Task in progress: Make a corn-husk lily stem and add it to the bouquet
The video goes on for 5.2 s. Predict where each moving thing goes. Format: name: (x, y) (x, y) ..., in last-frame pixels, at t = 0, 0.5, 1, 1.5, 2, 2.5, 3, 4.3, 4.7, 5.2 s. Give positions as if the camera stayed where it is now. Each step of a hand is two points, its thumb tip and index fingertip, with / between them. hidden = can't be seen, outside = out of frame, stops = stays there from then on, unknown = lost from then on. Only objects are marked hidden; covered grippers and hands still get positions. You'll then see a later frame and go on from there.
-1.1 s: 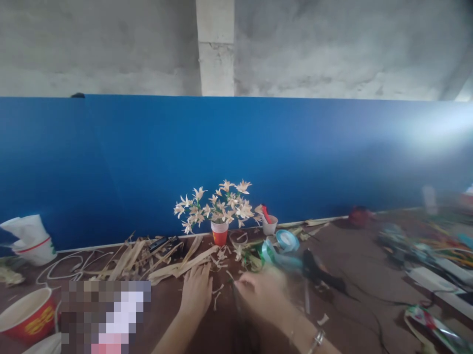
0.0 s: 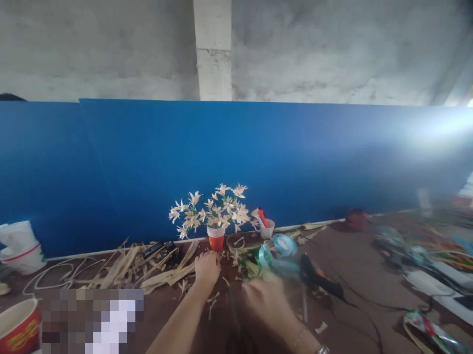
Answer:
corn-husk lily flower: (236, 257) (236, 257) (236, 257) (236, 257) (236, 257) (224, 265) (217, 268) (218, 308) (180, 279) (187, 290)
left hand: (215, 259)/(217, 260) (208, 266)/(213, 264) (200, 271)/(204, 269) (201, 272)/(205, 271) (203, 277)/(208, 276) (221, 269)/(223, 265) (220, 272)/(220, 270) (214, 308)/(216, 312) (179, 287)/(181, 288) (178, 301)/(183, 301)
right hand: (250, 285)/(252, 300) (261, 284)/(257, 281) (263, 282)/(257, 278) (265, 273)/(262, 277) (247, 280)/(239, 274) (239, 284)/(229, 272) (245, 288)/(237, 282) (235, 291)/(235, 301) (240, 324)/(239, 325) (258, 325)/(244, 314)

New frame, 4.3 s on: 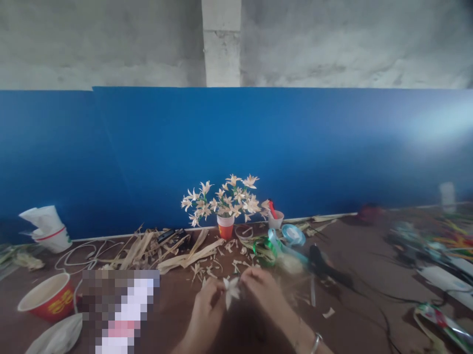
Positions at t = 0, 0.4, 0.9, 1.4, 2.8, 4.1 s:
corn-husk lily flower: (231, 290) (195, 262) (202, 272) (208, 265) stops
dark scissors: hidden (240, 284) (241, 292) (245, 276) (258, 268) (241, 278)
wide strip of corn husk: hidden hidden hidden hidden (235, 279) (223, 271)
left hand: (226, 290)/(227, 294) (192, 270)/(193, 271) (191, 282)/(195, 283) (198, 285)/(201, 285) (220, 287)/(224, 295) (224, 271)/(221, 283)
right hand: (245, 276)/(244, 285) (249, 305)/(248, 306) (266, 308)/(252, 297) (267, 288)/(252, 272) (245, 272)/(252, 260) (239, 290)/(238, 285)

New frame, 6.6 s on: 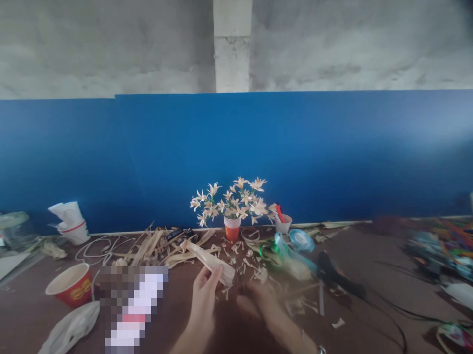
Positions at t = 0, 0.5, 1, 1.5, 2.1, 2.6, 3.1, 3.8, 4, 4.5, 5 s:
right hand: (237, 298)/(234, 297) (235, 301)/(231, 302) (235, 304)/(235, 307) (241, 303)/(240, 311) (244, 307)/(244, 319) (245, 314)/(242, 315) (245, 318)/(242, 319) (247, 320)/(246, 323) (250, 318)/(248, 320) (249, 314)/(250, 318) (248, 308)/(249, 313)

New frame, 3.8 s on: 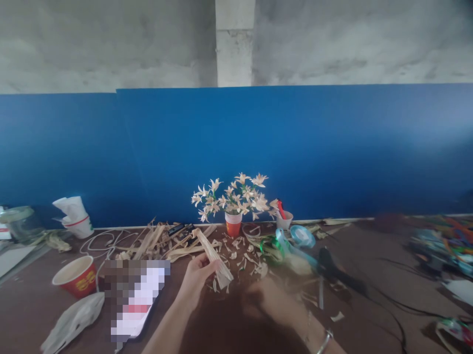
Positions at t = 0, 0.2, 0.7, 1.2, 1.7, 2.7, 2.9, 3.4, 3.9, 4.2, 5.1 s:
right hand: (248, 312)/(246, 316) (250, 311)/(248, 313) (249, 307)/(250, 311) (249, 302)/(250, 306) (247, 297)/(246, 303) (245, 296)/(249, 305) (246, 299)/(249, 306) (254, 305)/(252, 306) (254, 310)/(252, 311) (253, 310)/(252, 312) (249, 306)/(250, 307)

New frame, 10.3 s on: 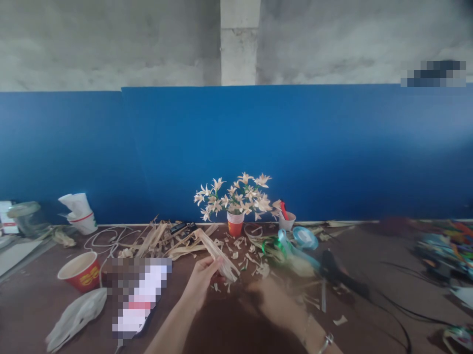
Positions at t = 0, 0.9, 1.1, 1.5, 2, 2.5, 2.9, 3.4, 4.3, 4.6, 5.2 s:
left hand: (225, 258)/(228, 264) (223, 258)/(223, 257) (222, 258)/(223, 258) (223, 259)/(223, 259) (222, 259)/(222, 259) (226, 261)/(223, 264) (225, 261)/(223, 264) (218, 255)/(217, 260) (225, 259)/(223, 266) stops
right hand: (249, 307)/(248, 311) (246, 301)/(248, 307) (245, 300)/(246, 305) (246, 298)/(245, 301) (247, 297)/(244, 300) (245, 293)/(241, 297) (243, 292)/(241, 298) (250, 308)/(251, 312) (248, 304)/(248, 311) (247, 306)/(248, 310) (251, 307)/(252, 312)

